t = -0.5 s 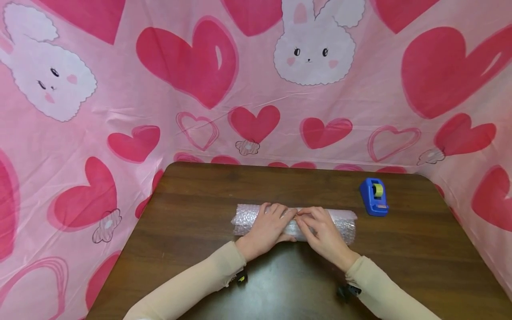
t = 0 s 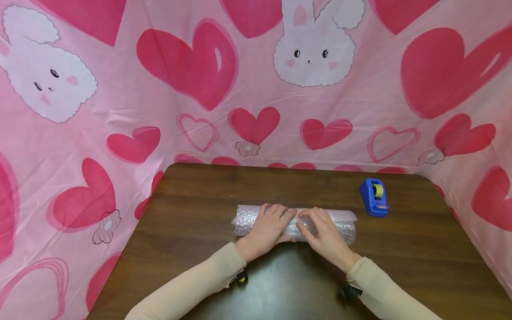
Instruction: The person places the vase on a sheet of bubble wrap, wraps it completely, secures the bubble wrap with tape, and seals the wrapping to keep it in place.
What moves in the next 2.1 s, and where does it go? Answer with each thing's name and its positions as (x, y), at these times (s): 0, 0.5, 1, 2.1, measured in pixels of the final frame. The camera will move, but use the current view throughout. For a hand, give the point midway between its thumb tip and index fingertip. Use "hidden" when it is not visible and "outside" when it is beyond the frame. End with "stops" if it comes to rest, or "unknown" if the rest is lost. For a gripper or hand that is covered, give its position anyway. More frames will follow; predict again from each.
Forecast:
right hand: (298, 225) (297, 232) (296, 232) (297, 240)

